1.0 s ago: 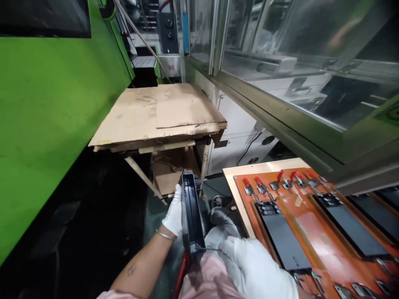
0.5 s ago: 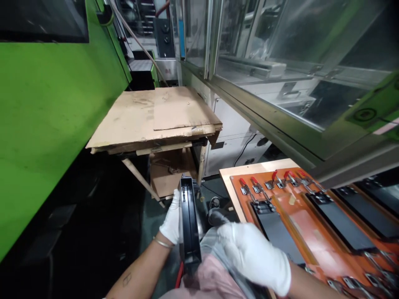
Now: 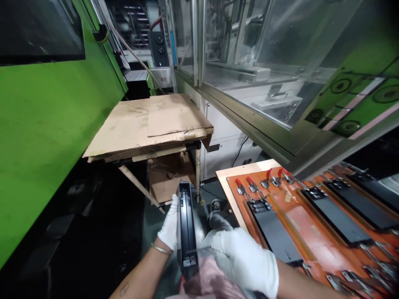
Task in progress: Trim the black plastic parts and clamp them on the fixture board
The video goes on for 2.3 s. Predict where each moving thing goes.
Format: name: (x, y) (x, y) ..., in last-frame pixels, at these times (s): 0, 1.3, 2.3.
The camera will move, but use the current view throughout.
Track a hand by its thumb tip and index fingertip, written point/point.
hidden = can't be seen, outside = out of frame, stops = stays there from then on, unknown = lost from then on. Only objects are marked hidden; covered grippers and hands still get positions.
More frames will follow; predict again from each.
black plastic housing: (187, 228) (200, 244) (211, 225)
thin metal trimming tool: hidden (223, 192) (214, 214)
left hand: (178, 196)/(187, 209) (198, 210)/(204, 225) (201, 191)/(205, 195)

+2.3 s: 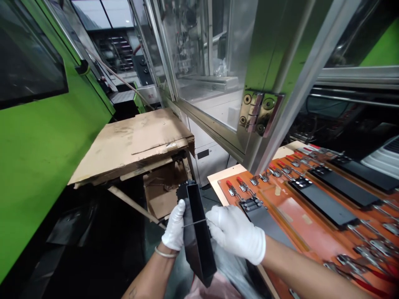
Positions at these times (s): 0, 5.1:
thin metal trimming tool: (199, 221) (200, 246)
right hand: (209, 222)/(213, 227) (215, 245)/(215, 252)

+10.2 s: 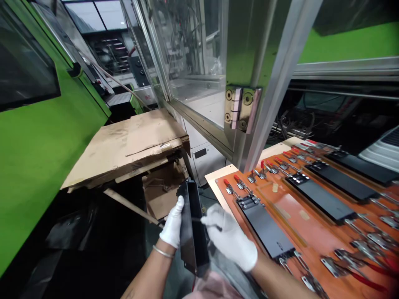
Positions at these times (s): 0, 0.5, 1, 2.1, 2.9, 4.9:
black plastic housing: hidden (179, 206) (180, 207) (197, 223) (201, 234) hidden
thin metal trimming tool: (199, 220) (206, 225) (205, 230) (217, 221) (224, 215) (186, 174)
right hand: (209, 223)/(208, 231) (217, 236)/(212, 237) (217, 231)/(211, 235) (239, 235)/(228, 239) (245, 228)/(234, 232) (182, 171)/(183, 173)

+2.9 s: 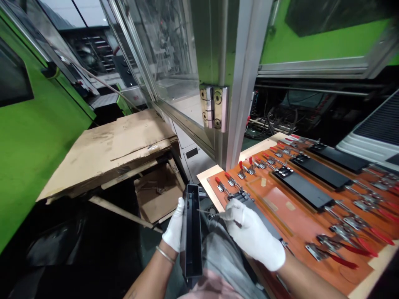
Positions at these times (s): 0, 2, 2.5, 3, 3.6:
black plastic housing: (192, 233) hidden hidden hidden (159, 202)
thin metal trimming tool: (213, 213) (176, 174) (182, 220) (183, 220) (190, 216)
right hand: (234, 224)/(223, 229) (172, 172)/(173, 173) (194, 231)/(187, 230) (198, 223)/(193, 230) (202, 227)/(196, 233)

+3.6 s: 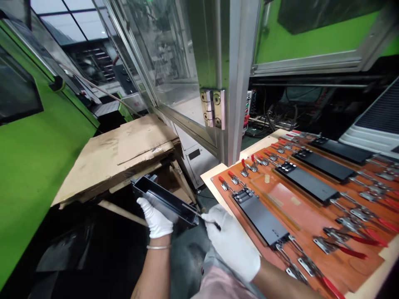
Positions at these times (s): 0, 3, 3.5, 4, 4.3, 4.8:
black plastic housing: (166, 202) (208, 221) (197, 234) (161, 236) (178, 227) (192, 240)
thin metal trimming tool: (196, 213) (215, 229) (202, 195) (182, 178) (183, 224) (205, 177)
left hand: (137, 200)/(154, 188) (191, 188)/(204, 197) (189, 201)/(201, 208) (148, 219)/(163, 223) (166, 202)/(174, 215) (176, 207)/(193, 216)
right hand: (209, 223)/(204, 229) (234, 230)/(221, 238) (212, 197)/(209, 204) (177, 171)/(178, 171) (192, 225)/(189, 228) (207, 185)/(203, 180)

